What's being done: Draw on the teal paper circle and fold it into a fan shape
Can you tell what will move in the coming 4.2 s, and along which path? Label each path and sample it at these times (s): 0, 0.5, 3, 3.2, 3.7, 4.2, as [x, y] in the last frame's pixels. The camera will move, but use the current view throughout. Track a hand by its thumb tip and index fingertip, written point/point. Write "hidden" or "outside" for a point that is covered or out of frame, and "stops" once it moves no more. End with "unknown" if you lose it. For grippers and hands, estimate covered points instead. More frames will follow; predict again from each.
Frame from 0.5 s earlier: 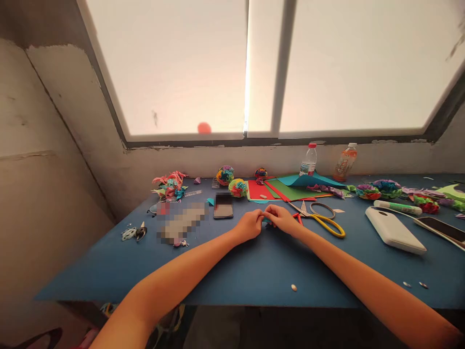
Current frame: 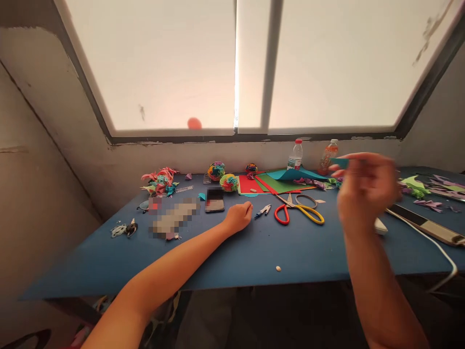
folded teal paper piece: [253, 178] [251, 149] hidden hidden hidden hidden
thin roll of double-sided tape: [306, 202] [306, 202] [299, 191] [265, 199] [250, 211] [258, 213]

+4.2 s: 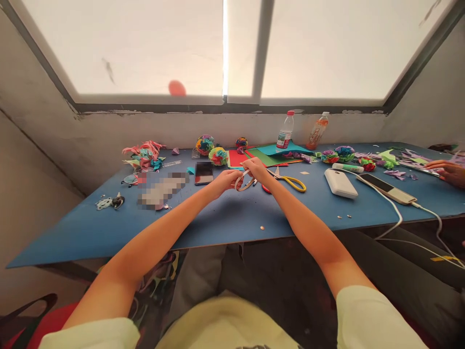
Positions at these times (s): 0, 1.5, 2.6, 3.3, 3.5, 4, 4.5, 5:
thin roll of double-sided tape: [244, 181] [246, 184] [250, 179] [252, 175] [254, 174] [250, 174] [241, 168] [234, 166]
left hand: [246, 171]/[247, 177] [248, 170]/[245, 185] [250, 171]/[252, 179] [253, 174]/[254, 182] [255, 176]/[257, 178] [235, 158]/[251, 176] [242, 169]/[241, 173] [236, 168]/[234, 170]
right hand: [245, 165]/[252, 168] [244, 165]/[252, 168] [248, 163]/[255, 164] [252, 158]/[260, 162] [256, 157]/[262, 161] [245, 155]/[245, 161] [246, 155]/[242, 156] [234, 167]/[232, 170]

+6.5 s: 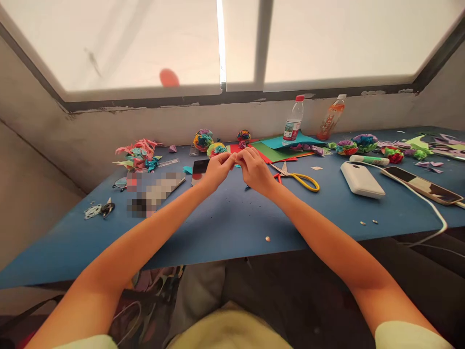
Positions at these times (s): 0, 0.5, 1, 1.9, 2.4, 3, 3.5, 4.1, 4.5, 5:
small clear piece of tape: hidden hidden hidden hidden hidden hidden hidden hidden [214, 209] [221, 197]
white tape backing strip: hidden hidden hidden hidden hidden hidden hidden hidden [214, 208] [221, 197]
left hand: [237, 152]/[233, 164] [239, 165]/[231, 167] [215, 190]/[211, 193] [205, 218]/[202, 224] [204, 216]/[203, 220] [204, 218]/[204, 222] [204, 217]/[199, 224] [204, 220]/[214, 215] [203, 218]/[215, 212] [223, 219]/[221, 202]
right hand: [240, 161]/[238, 167] [231, 195]/[234, 196] [231, 209]/[231, 212] [218, 205]/[213, 206] [223, 208]/[217, 206] [219, 207]/[216, 208] [225, 201]/[214, 208] [226, 207]/[213, 208] [215, 205]/[219, 191] [228, 186]/[230, 188]

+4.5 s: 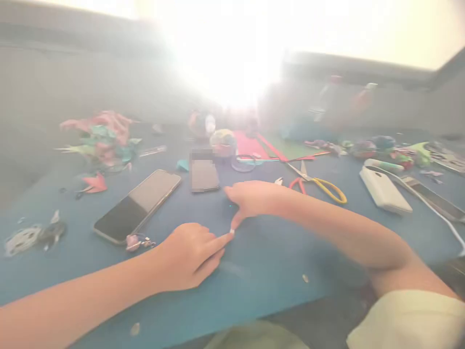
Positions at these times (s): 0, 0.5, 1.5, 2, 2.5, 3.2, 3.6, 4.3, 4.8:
small clear piece of tape: [232, 232] [239, 212] [237, 229] [235, 223] stops
white tape backing strip: [232, 231] [239, 212] [238, 228] [235, 222] stops
left hand: [220, 249]/[235, 237] [245, 245]/[236, 216] [253, 278]/[233, 236] [231, 257]/[232, 251] [226, 253]/[232, 237] [225, 249]/[232, 233] [223, 248]/[230, 234] stops
right hand: [234, 227]/[234, 202] [249, 196]/[248, 197] [251, 223]/[249, 223] [243, 235]/[237, 229] [244, 234]/[236, 228] [244, 233]/[238, 228] [242, 232]/[236, 226] [244, 237]/[236, 228] [245, 236]/[238, 227]

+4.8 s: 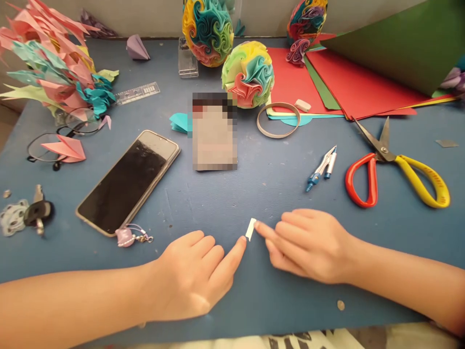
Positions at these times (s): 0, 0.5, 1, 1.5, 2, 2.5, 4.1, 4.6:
small clear piece of tape: [250, 229] [250, 230] [249, 231] [248, 231] [248, 233] [252, 225] [261, 235] [262, 235]
white tape backing strip: [251, 228] [250, 229] [251, 229] [252, 227] [252, 224] [265, 202] [262, 206] [263, 207]
left hand: [229, 261]/[244, 242] [230, 263]/[245, 243] [230, 264]/[244, 243] [230, 265]/[243, 245] [231, 263]/[246, 241] [233, 262]/[251, 238] [245, 285]/[256, 254] unknown
right hand: [265, 251]/[256, 236] [264, 252]/[259, 239] [259, 238]/[257, 240] [258, 236]/[254, 238] [262, 228]/[258, 232] [278, 200]/[276, 202] [280, 210]/[278, 210] [280, 209]/[277, 209]

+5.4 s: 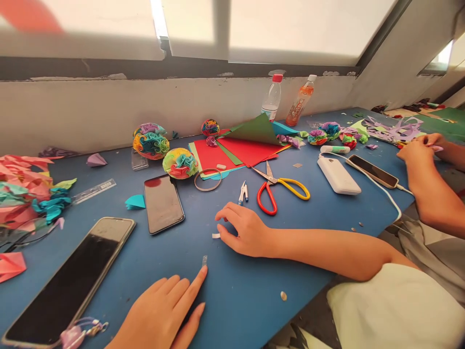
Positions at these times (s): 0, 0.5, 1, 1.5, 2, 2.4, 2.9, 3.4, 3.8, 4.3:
left hand: [200, 304]/[209, 271] [194, 306]/[207, 283] [194, 304]/[207, 281] [194, 306]/[208, 277] [191, 304]/[204, 275] [194, 299]/[204, 267] [191, 299]/[202, 272] [191, 299]/[202, 273] [187, 297]/[199, 279] [186, 314]/[198, 305]
right hand: [221, 227]/[217, 222] [218, 298]/[203, 265] [218, 300]/[199, 260] [217, 298]/[197, 257] [216, 295]/[199, 245] [219, 306]/[198, 250] [217, 296]/[198, 251] [214, 285]/[197, 245] [215, 275]/[204, 245] [217, 315]/[203, 273]

